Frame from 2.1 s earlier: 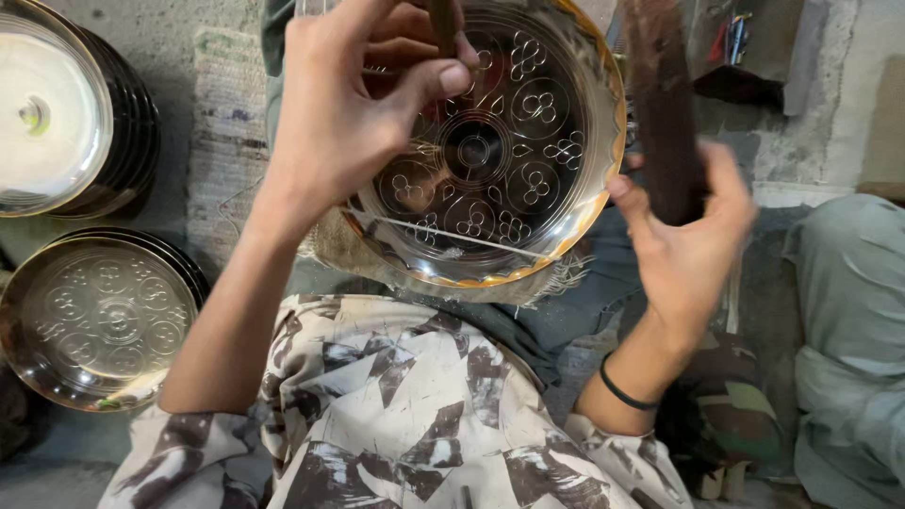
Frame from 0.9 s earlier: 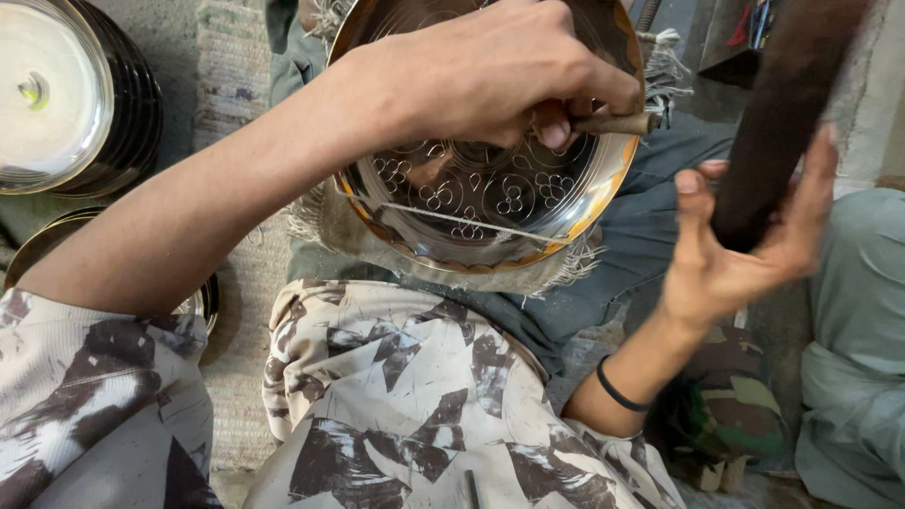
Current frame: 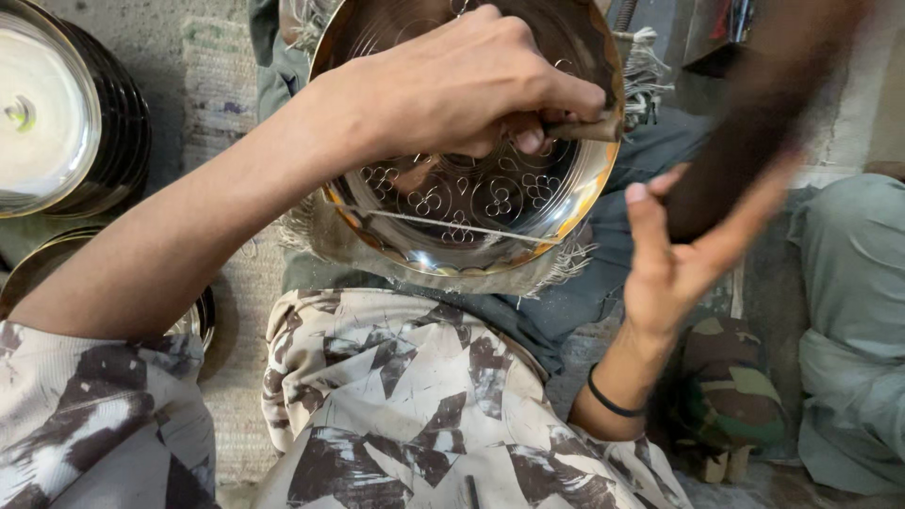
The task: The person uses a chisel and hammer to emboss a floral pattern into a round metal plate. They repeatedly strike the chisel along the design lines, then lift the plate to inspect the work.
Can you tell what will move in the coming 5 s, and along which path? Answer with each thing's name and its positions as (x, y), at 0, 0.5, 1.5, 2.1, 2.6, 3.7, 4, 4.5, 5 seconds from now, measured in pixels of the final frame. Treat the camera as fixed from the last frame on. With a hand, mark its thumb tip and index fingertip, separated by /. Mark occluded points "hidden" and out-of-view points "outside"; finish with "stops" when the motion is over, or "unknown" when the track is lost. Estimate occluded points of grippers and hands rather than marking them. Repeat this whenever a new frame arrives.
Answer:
small metal chisel: (583, 130) (582, 131) (549, 120) (539, 129) (527, 134) (541, 46) (541, 37) (536, 36) (533, 42)
dark wooden mallet stick: (749, 120) (737, 134) (796, 154) (719, 146) (710, 145) (766, 85) (736, 62) (815, 40) (635, 36)
left hand: (535, 142)/(583, 111) (527, 141)/(578, 115) (477, 129)/(544, 107) (468, 144)/(532, 114) (463, 152)/(518, 123) (495, 83)/(522, 44) (492, 82)/(514, 35) (475, 84)/(505, 47) (503, 76)/(516, 44)
right hand: (646, 191)/(802, 145) (630, 206)/(714, 155) (659, 180)/(846, 151) (613, 206)/(748, 147) (597, 217)/(668, 164) (674, 176)/(790, 118) (682, 94)/(851, 14) (734, 61)/(752, 41) (645, 78)/(693, 4)

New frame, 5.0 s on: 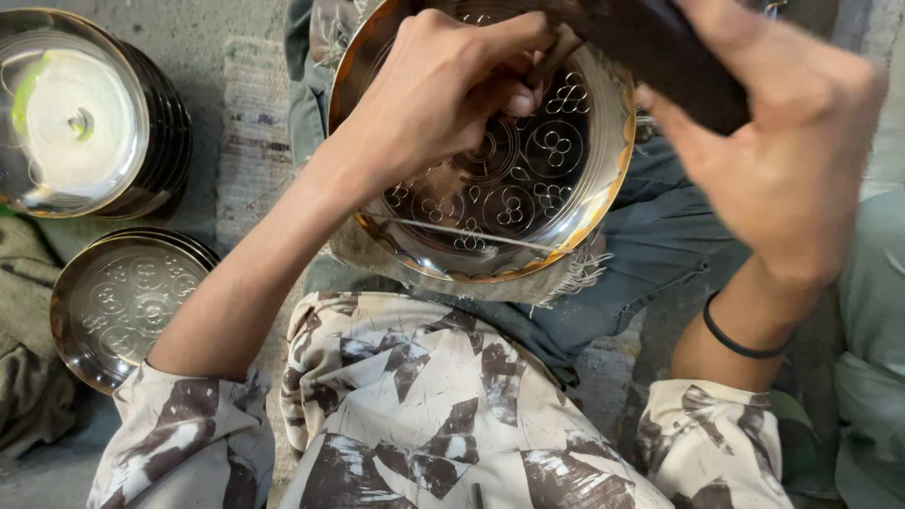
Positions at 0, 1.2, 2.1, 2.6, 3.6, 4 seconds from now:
small metal chisel: (552, 57) (550, 63) (522, 114) (532, 116) (521, 119) (523, 121)
dark wooden mallet stick: (653, 49) (663, 43) (671, 67) (729, 69) (589, 66) (665, 59)
left hand: (522, 89)/(535, 58) (490, 112)/(529, 67) (494, 141)/(512, 109) (462, 158)/(516, 112) (468, 162)/(504, 123) (479, 158)/(512, 115)
right hand: (664, 90)/(712, 19) (651, 108)/(680, 18) (647, 144)/(764, 51) (607, 115)/outside (618, 136)/(646, 59) (626, 129)/(684, 20)

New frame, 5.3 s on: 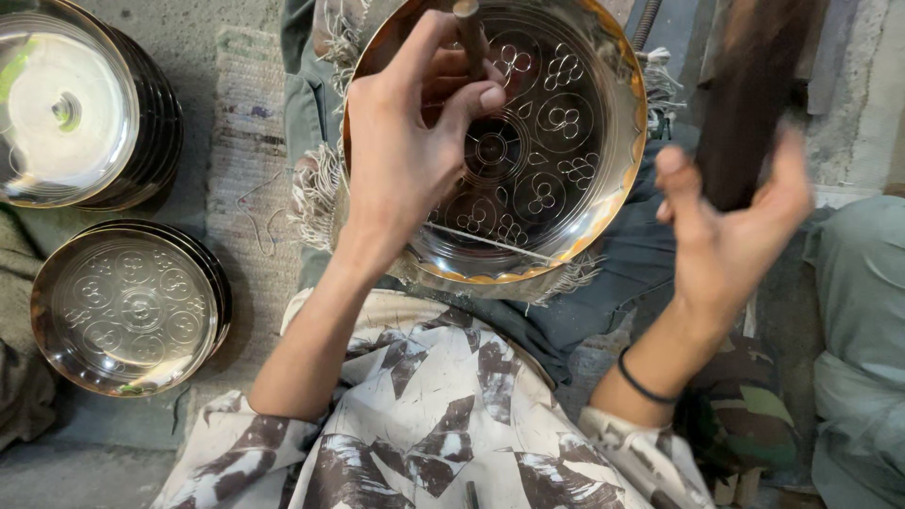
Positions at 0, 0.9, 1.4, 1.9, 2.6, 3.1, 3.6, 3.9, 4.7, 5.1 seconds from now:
small metal chisel: (472, 37) (469, 40) (472, 41) (471, 46) (462, 72) (478, 108) (486, 102) (489, 107) (492, 118) (494, 113)
dark wooden mallet stick: (752, 92) (675, 12) hidden hidden hidden (664, 15) (536, 36) (471, 48) (463, 57) (544, 15)
left hand: (491, 85)/(477, 36) (466, 82)/(454, 28) (459, 93)/(460, 54) (456, 95)/(460, 67) (479, 102)/(468, 61) (476, 135)/(475, 103) (476, 138)/(477, 114) (463, 146)/(483, 111) (467, 152)/(483, 102) (483, 142)/(494, 105)
right hand: (668, 157)/(723, 126) (684, 24)/(710, 19) unknown

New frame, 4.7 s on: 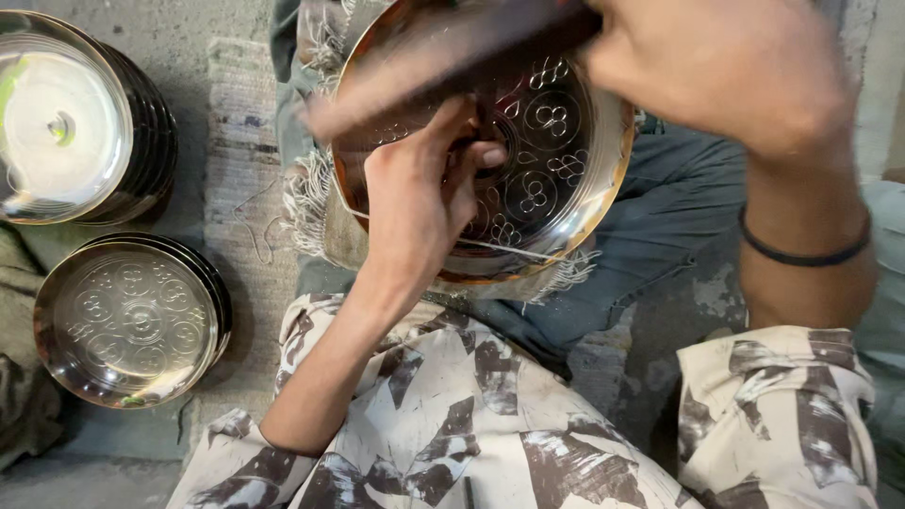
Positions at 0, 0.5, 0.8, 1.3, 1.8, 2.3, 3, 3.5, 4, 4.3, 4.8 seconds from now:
small metal chisel: (484, 119) (485, 113) (464, 91) (507, 74) (505, 71) (520, 84) (571, 106) (586, 133) (576, 113) (583, 137) (571, 127)
dark wooden mallet stick: (452, 59) (531, 14) (708, 71) (739, 69) (769, 27) (658, 44) (661, 95) (804, 144) (799, 117) (673, 152) (764, 171)
left hand: (460, 153)/(474, 103) (476, 143)/(484, 105) (479, 129)/(478, 75) (497, 120)/(505, 66) (497, 116)/(501, 67) (492, 129)/(519, 70) (526, 137)/(560, 89) (518, 143)/(591, 115) (516, 149)/(560, 101) (524, 149)/(579, 118) (517, 148)/(571, 122)
right hand: (574, 34)/(579, 15) (625, 57)/(647, 14) (640, 141)/(670, 132) (660, 114)/(709, 87) (661, 62)/outside (685, 101)/(725, 23) (697, 139)/(744, 81) (723, 163)/(875, 112) (704, 159)/(775, 61) (673, 192)/(714, 130) (641, 213)/(734, 166)

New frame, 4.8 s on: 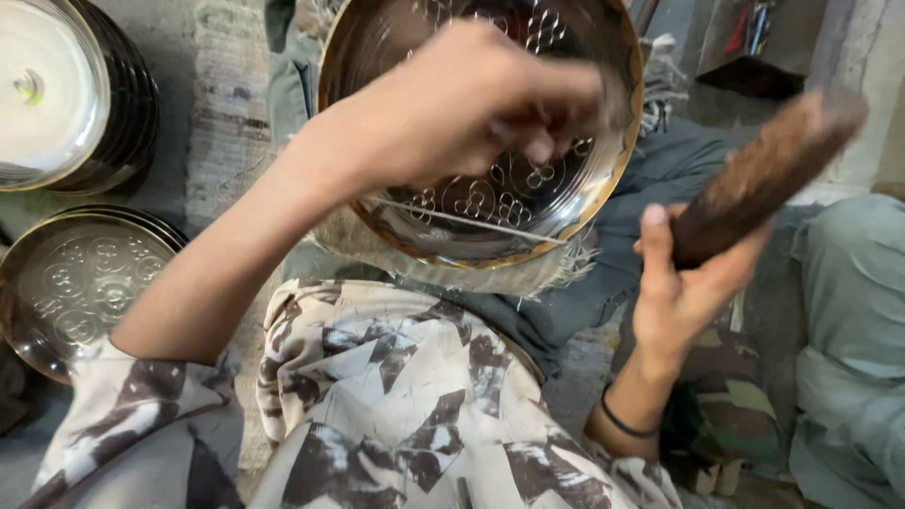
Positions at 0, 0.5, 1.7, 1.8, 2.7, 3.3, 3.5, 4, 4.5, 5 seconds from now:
small metal chisel: (577, 120) (541, 77) (575, 99) (587, 103) (568, 112) (590, 147) (590, 166) (557, 79) (539, 77) (550, 84)
dark wooden mallet stick: (764, 177) (772, 78) (707, 72) (760, 95) (737, 105) (798, 173) (770, 202) (714, 112) (703, 132) (705, 110)
left hand: (520, 138)/(578, 115) (525, 123)/(545, 64) (526, 131)/(564, 86) (536, 132)/(575, 88) (524, 145)/(569, 105) (533, 151)/(590, 129) (535, 158)/(595, 143) (518, 115)/(556, 58) (514, 120)/(534, 75) (499, 126)/(515, 93)
right hand: (638, 213)/(734, 170) (693, 113)/(813, 42) (701, 101)/(769, 56) (695, 120)/(746, 75) (691, 149)/(792, 88) (681, 167)/(770, 127) (675, 191)/(753, 163) (632, 145)/(707, 100) (639, 170)/(677, 163) (692, 138)/(754, 69)

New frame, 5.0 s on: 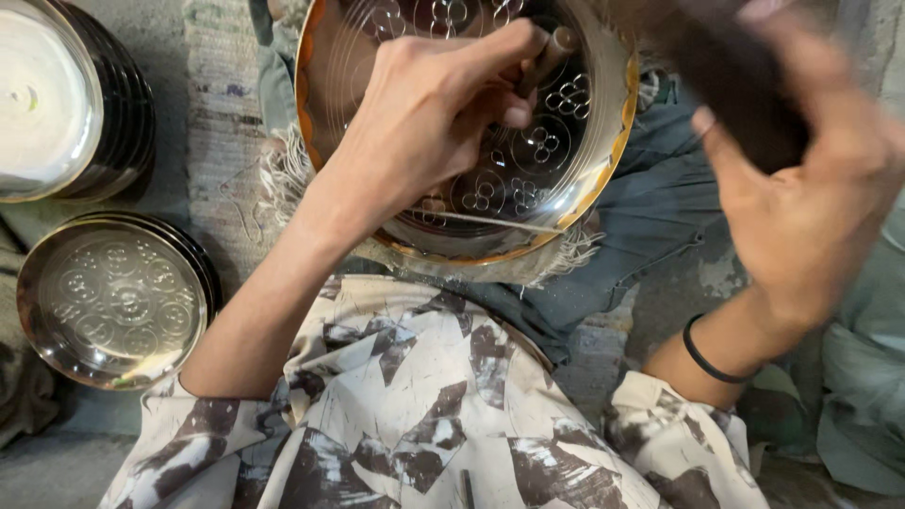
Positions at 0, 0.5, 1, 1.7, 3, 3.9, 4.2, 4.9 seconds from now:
small metal chisel: (546, 61) (572, 83) (570, 124) (573, 125) (554, 70) (593, 90) (593, 114) (588, 98)
dark wooden mallet stick: (714, 78) (830, 110) (653, 161) (797, 144) (780, 73) (766, 127) (755, 137) (666, 161)
left hand: (495, 109)/(508, 72) (507, 122)/(547, 75) (512, 130)/(579, 102) (492, 131)/(549, 106) (533, 120)/(542, 66) (537, 96)/(572, 77) (538, 109)/(569, 112) (536, 100)/(556, 91)
right hand: (702, 109)/(767, 29) (704, 156)/(800, 100) (664, 206)/(804, 156) (660, 192)/(739, 128) (663, 123)/(748, 84) (655, 211)/(759, 186) (660, 223)/(767, 193) (631, 222)/(754, 182)

